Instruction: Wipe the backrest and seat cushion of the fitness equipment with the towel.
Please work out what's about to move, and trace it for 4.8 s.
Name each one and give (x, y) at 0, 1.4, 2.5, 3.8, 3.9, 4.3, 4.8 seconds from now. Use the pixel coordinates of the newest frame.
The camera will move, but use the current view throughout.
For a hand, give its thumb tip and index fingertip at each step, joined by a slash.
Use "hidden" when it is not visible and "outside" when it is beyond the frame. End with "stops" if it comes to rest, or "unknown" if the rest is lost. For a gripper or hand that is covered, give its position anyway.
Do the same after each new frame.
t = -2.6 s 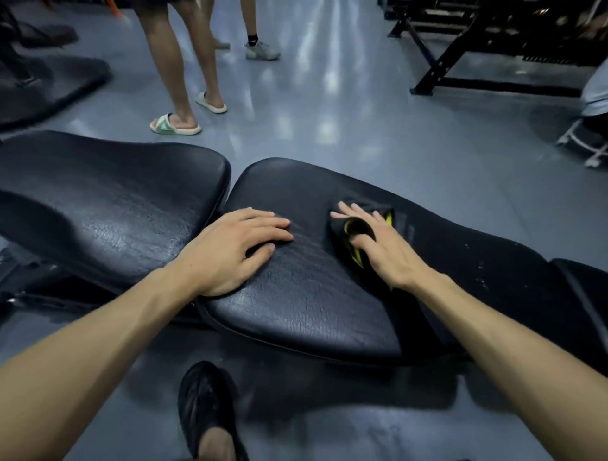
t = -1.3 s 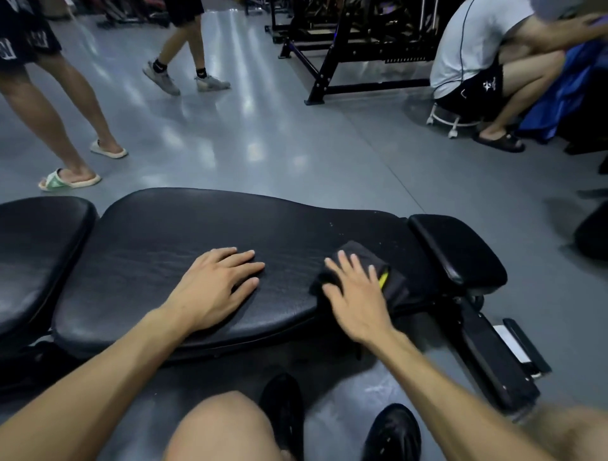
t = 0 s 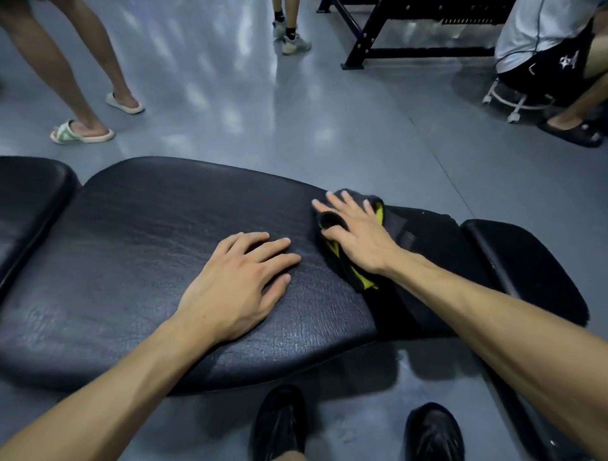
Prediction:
gray and yellow towel: (363, 238) (419, 246) (482, 307) (441, 296) (441, 296) (446, 296) (458, 313)
left hand: (285, 276)/(293, 258) (295, 275)/(301, 258) (356, 267)/(361, 252) (354, 262)/(358, 250) (354, 260)/(358, 248) (355, 262)/(357, 250) (360, 264)/(358, 253)
right hand: (323, 231)/(311, 202) (381, 248)/(371, 218) (458, 288)/(451, 253) (452, 326)/(449, 283) (477, 302)/(471, 286) (487, 276)/(504, 287) (493, 338)/(495, 350)

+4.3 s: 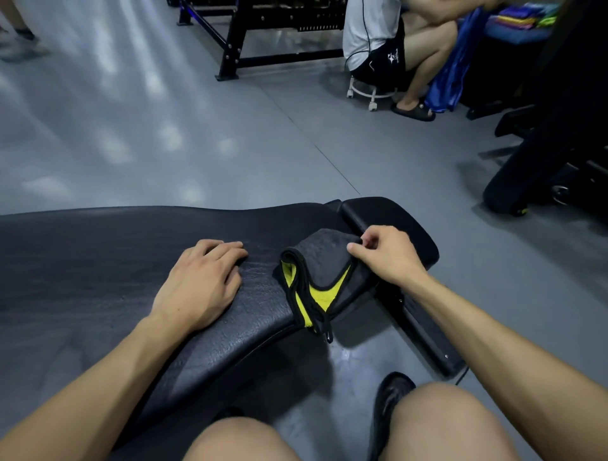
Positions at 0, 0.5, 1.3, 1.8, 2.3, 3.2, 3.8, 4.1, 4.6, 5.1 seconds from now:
gray and yellow towel: (321, 274) (336, 284) (418, 259) (413, 249) (399, 244) (376, 223) (385, 233) (368, 203) (428, 244) (420, 230)
left hand: (236, 270)/(241, 257) (239, 270)/(242, 260) (298, 271)/(311, 260) (312, 252)/(318, 248) stops
right hand: (351, 246)/(364, 251) (368, 294)/(373, 303) (445, 253)/(448, 249) (389, 264)/(405, 236) (383, 261)/(386, 232) (365, 234)/(360, 212) (378, 254)/(366, 232) (358, 200)/(355, 188) (425, 245)/(425, 228) (408, 244)/(408, 224)

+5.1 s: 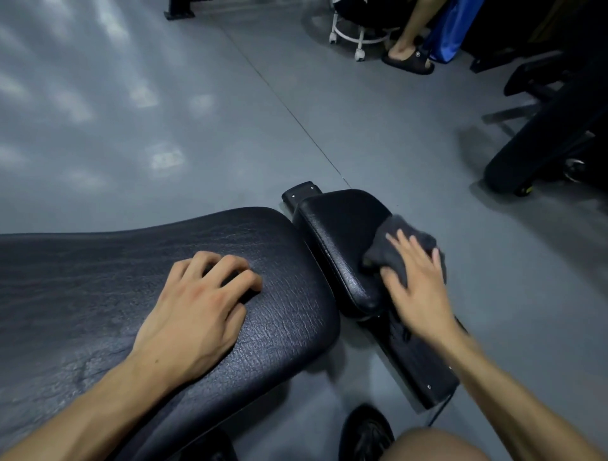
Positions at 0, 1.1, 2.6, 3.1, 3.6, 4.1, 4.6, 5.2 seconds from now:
gray and yellow towel: (403, 254) (313, 200) (379, 250) (361, 192) (417, 255) (385, 212) (411, 299) (388, 348)
right hand: (386, 269)/(387, 237) (293, 206)/(290, 179) (354, 249)/(358, 217) (350, 183)/(358, 196) (405, 240)/(411, 257) (376, 199)/(379, 216) (418, 280)/(408, 301) (392, 317)/(385, 331)

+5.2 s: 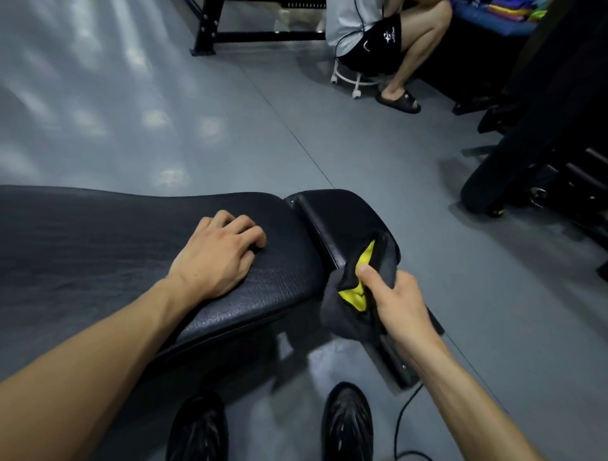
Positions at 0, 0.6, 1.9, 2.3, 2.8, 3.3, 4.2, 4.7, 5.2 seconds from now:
gray and yellow towel: (359, 288) (340, 249) (332, 247) (334, 267) (294, 217) (302, 230) (219, 356) (308, 313) (201, 390)
left hand: (249, 250)/(258, 247) (248, 250)/(258, 246) (245, 250)/(258, 247) (189, 275)/(208, 256) (187, 274)/(210, 255) (187, 274)/(212, 254) (7, 397)/(60, 334) outside outside
right hand: (362, 263)/(358, 277) (329, 269)/(327, 221) (334, 271)/(310, 231) (320, 259)/(324, 254) (287, 213)/(300, 208) (294, 225)/(310, 227) (219, 349)/(227, 356) (308, 301)/(319, 301) (207, 371)/(211, 363)

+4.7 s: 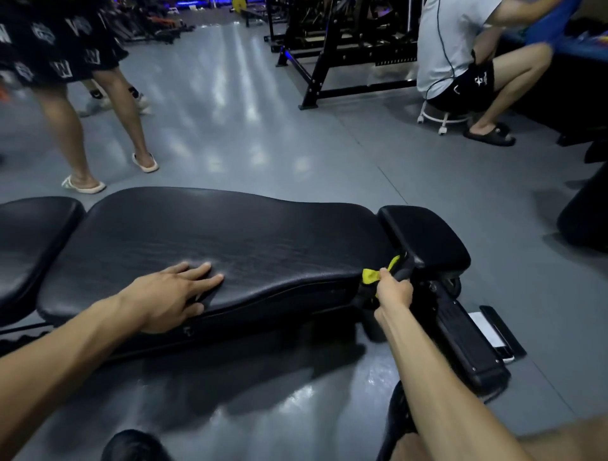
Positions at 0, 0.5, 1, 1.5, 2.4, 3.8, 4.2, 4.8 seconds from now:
gray and yellow towel: (385, 283) (315, 306) (352, 279) (361, 275) (313, 278) (273, 268) (266, 261) (270, 261)
left hand: (205, 302)/(223, 268) (204, 300)/(219, 268) (198, 300)/(219, 270) (188, 300)/(216, 269) (191, 300)/(215, 274) (202, 275)/(210, 265) (219, 265)/(221, 238) (232, 219)/(239, 211)
right hand: (386, 271)/(394, 278) (321, 294)/(322, 292) (335, 314)/(352, 262) (359, 296)/(362, 249) (290, 302)/(286, 261) (240, 244)/(254, 238) (271, 221)/(296, 222) (295, 252)/(303, 243)

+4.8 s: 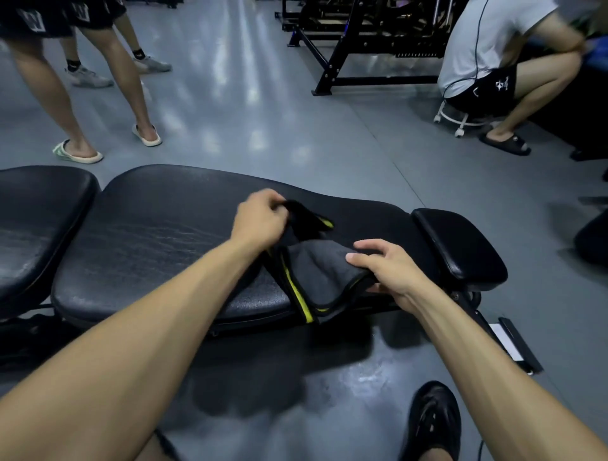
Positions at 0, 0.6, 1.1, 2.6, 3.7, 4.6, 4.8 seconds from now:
gray and yellow towel: (315, 263) (303, 254) (304, 254) (315, 281) (378, 279) (334, 283) (362, 278)
left hand: (277, 213)/(284, 205) (302, 323)/(328, 281) (302, 269)/(316, 261) (269, 294)/(304, 287) (286, 277)/(305, 267) (260, 273)/(270, 260) (229, 274)/(239, 259)
right hand: (345, 256)/(351, 246) (353, 259)/(350, 245) (359, 243)/(351, 231) (318, 316)/(352, 280) (369, 267)/(374, 231) (322, 311)/(319, 253) (346, 305)/(354, 246)

